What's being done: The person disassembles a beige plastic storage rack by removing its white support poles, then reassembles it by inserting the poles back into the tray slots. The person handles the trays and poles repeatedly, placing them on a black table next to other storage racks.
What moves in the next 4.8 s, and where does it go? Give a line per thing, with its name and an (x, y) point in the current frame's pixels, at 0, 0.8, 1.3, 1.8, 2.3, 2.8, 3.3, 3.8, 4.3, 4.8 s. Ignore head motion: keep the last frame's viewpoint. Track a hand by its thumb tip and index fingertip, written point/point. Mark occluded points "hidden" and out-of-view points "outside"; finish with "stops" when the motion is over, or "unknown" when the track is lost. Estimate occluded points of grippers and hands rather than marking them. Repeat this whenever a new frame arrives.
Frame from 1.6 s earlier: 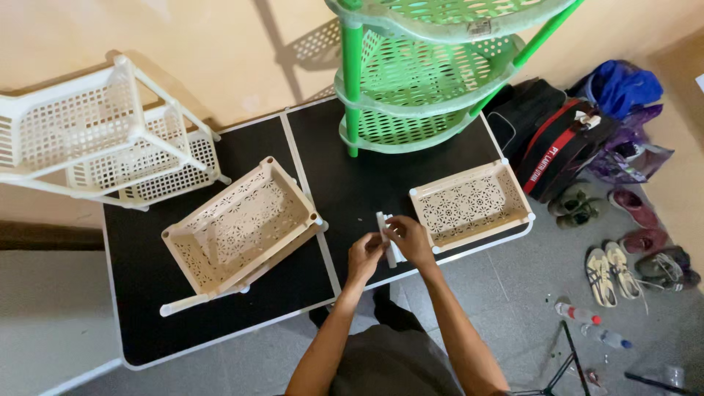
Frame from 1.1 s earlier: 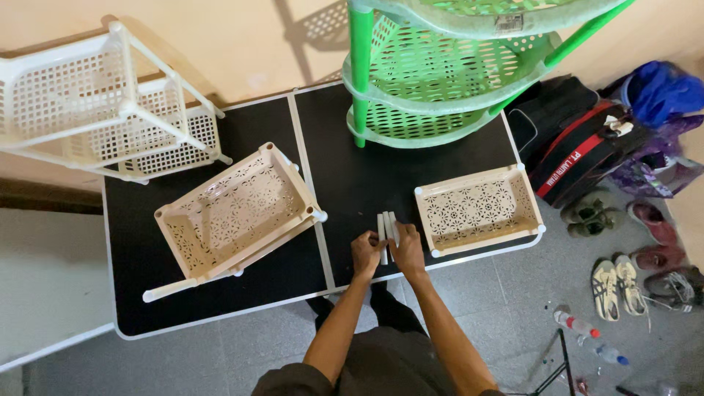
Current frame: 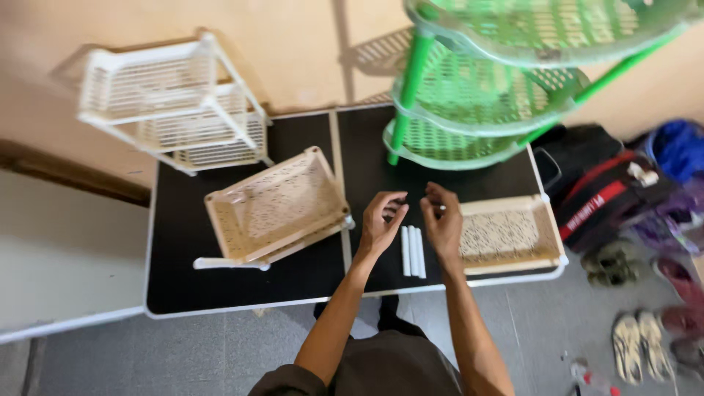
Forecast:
beige perforated tray: (277, 206) (277, 206) (278, 205) (285, 240) (285, 220) (287, 216) (285, 203) (294, 195) (302, 186) (293, 208)
beige tray with white legs: (284, 222) (284, 222) (286, 231) (230, 275) (206, 223) (210, 231) (210, 218) (277, 244) (305, 224) (303, 238)
short white pole: (213, 263) (213, 263) (207, 251) (228, 186) (298, 206) (310, 225) (309, 223) (296, 223) (286, 215) (278, 227)
left hand: (406, 208)/(404, 195) (170, 276)/(146, 257) (213, 263)/(187, 243) (183, 243)/(156, 203) (260, 237)/(238, 197) (284, 248)/(269, 208) (269, 245)/(250, 206) (216, 228)/(175, 195) (221, 227)/(215, 226) (222, 241)/(221, 242)
right hand: (424, 200)/(431, 185) (171, 272)/(163, 244) (198, 268)/(195, 259) (203, 197)/(199, 187) (298, 221)/(285, 200) (258, 248)/(279, 230) (257, 242)/(270, 224) (280, 226)/(264, 198) (278, 218)/(271, 197) (269, 228)/(265, 210)

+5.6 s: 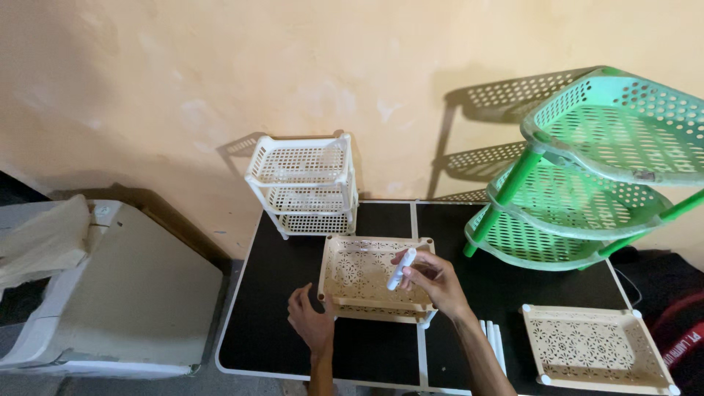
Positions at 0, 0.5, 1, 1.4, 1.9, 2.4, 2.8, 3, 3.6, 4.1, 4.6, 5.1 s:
beige perforated tray: (374, 273) (374, 273) (374, 273) (374, 273) (374, 273) (374, 273) (374, 273) (374, 273) (374, 273) (386, 263) (387, 264) (407, 211)
beige tray with white legs: (377, 303) (377, 303) (377, 303) (377, 303) (377, 303) (377, 303) (377, 303) (377, 303) (377, 303) (383, 292) (386, 293) (397, 255)
short white pole: (401, 270) (391, 254) (535, 279) (539, 295) (510, 320) (509, 323) (512, 324) (514, 320) (509, 328) (505, 337) stops
left hand: (330, 293)/(314, 287) (390, 257)/(386, 244) (507, 296)/(503, 279) (536, 308)/(532, 297) (493, 325)/(488, 324) (494, 331)/(485, 326) (495, 331)/(487, 325) (501, 319)/(495, 313) (396, 233)/(392, 220) (346, 250)/(337, 235) (336, 272)/(331, 254) (340, 232)/(319, 210)
right hand: (403, 272)/(396, 258) (412, 287)/(407, 278) (527, 281)/(538, 262) (538, 295)/(541, 285) (495, 326)/(502, 308) (496, 333)/(499, 310) (499, 330)/(504, 310) (505, 319)/(510, 303) (434, 226)/(444, 203) (410, 238)/(413, 219) (433, 274)/(444, 240) (482, 225)/(491, 186)

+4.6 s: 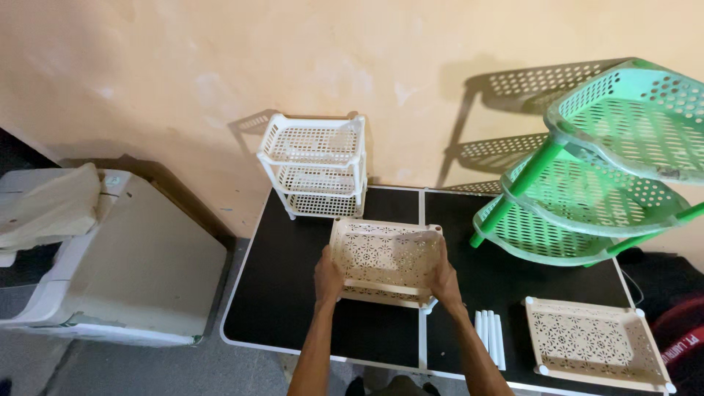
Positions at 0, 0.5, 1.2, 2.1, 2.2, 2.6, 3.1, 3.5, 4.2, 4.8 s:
beige perforated tray: (385, 257) (409, 207) (402, 255) (411, 279) (414, 284) (420, 290) (419, 291) (415, 278) (421, 279) (426, 284)
beige tray with white legs: (383, 286) (396, 249) (348, 288) (348, 291) (352, 297) (357, 307) (358, 306) (349, 282) (359, 290) (366, 299)
left hand: (334, 263)/(331, 245) (341, 225)/(321, 201) (389, 250)/(383, 234) (397, 258)/(392, 243) (400, 258)/(394, 245) (406, 259)/(391, 253) (408, 266)/(387, 256) (408, 267)/(396, 248) (404, 270)/(400, 250) (404, 274)/(397, 263)
right hand: (431, 271)/(444, 237) (483, 226)/(495, 187) (425, 246)/(422, 213) (399, 258)/(399, 240) (401, 259)/(402, 240) (403, 260)/(404, 245) (407, 264)/(410, 251) (412, 263)/(415, 249) (413, 264)/(412, 249) (413, 268)/(410, 254)

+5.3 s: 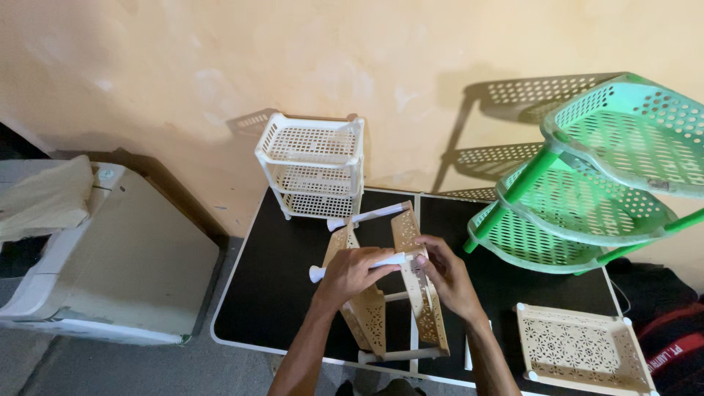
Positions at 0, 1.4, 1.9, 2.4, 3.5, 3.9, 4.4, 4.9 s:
beige perforated tray: (420, 280) (416, 268) (411, 279) (380, 290) (401, 285) (415, 275) (418, 269) (421, 285)
beige tray with white legs: (357, 297) (336, 260) (331, 279) (307, 283) (324, 271) (347, 271) (349, 252) (352, 260)
left hand: (395, 270)/(393, 257) (410, 258)/(402, 231) (400, 259)/(395, 240) (376, 262)/(371, 249) (397, 265)/(381, 246) (389, 267)/(387, 252) (392, 315)/(394, 307) (394, 360)/(394, 346)
right hand: (420, 261)/(417, 239) (409, 253)/(417, 236) (404, 255)/(407, 236) (374, 257)/(378, 244) (409, 256)/(411, 247) (416, 258)/(418, 247) (441, 216)/(448, 201) (435, 213)/(436, 207)

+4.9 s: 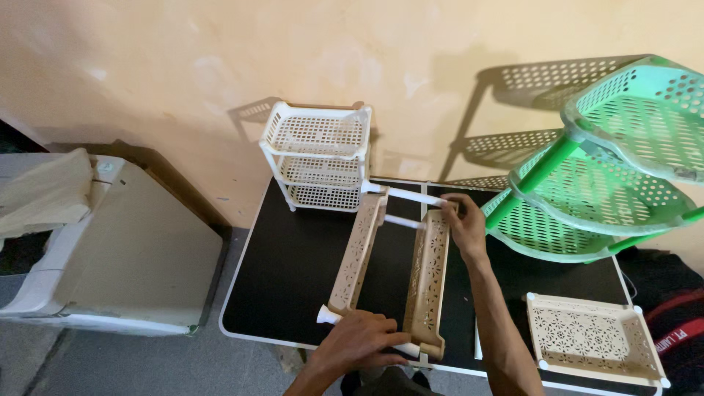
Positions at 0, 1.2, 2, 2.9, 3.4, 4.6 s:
beige perforated tray: (429, 280) (420, 298) (418, 277) (421, 270) (421, 279) (464, 258)
beige tray with white legs: (357, 255) (345, 305) (343, 285) (343, 257) (340, 272) (348, 268)
left hand: (403, 357)/(402, 342) (407, 248)/(403, 232) (400, 253)/(406, 241) (412, 257)/(406, 233) (410, 245)/(407, 227) (350, 247)/(343, 239)
right hand: (443, 206)/(444, 200) (417, 242)/(417, 232) (420, 244)/(413, 227) (419, 237)/(421, 221) (419, 246)/(417, 231) (443, 257)/(438, 243)

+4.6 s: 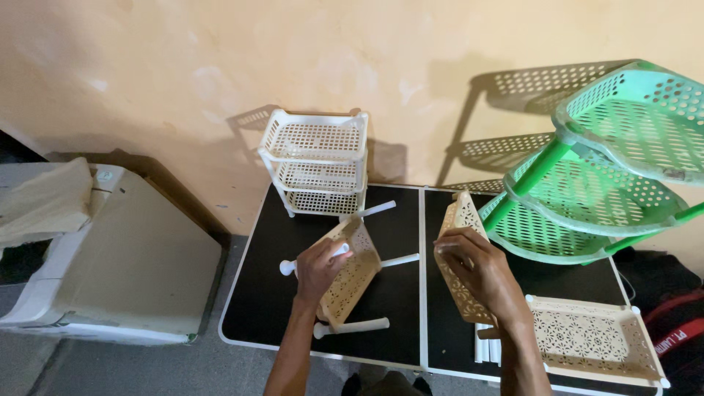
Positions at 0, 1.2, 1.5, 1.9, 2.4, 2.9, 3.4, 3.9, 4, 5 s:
beige perforated tray: (464, 262) (433, 272) (426, 252) (357, 255) (381, 267) (399, 245) (411, 240) (404, 251) (408, 249) (419, 257)
left hand: (351, 253)/(344, 244) (303, 240)/(311, 243) (297, 226)/(303, 226) (280, 232)/(305, 224) (311, 261)/(331, 258) (315, 248)/(327, 246) (308, 250)/(329, 243) (329, 264)/(326, 241) (327, 262)/(325, 239) (349, 258)/(353, 253)
right hand: (443, 261)/(438, 247) (406, 293)/(399, 283) (407, 292)/(381, 282) (432, 313)/(404, 299) (445, 268)/(444, 259) (481, 247)/(470, 243) (505, 257)/(488, 244) (474, 270)/(479, 246) (476, 269)/(479, 246) (489, 292)/(493, 269)

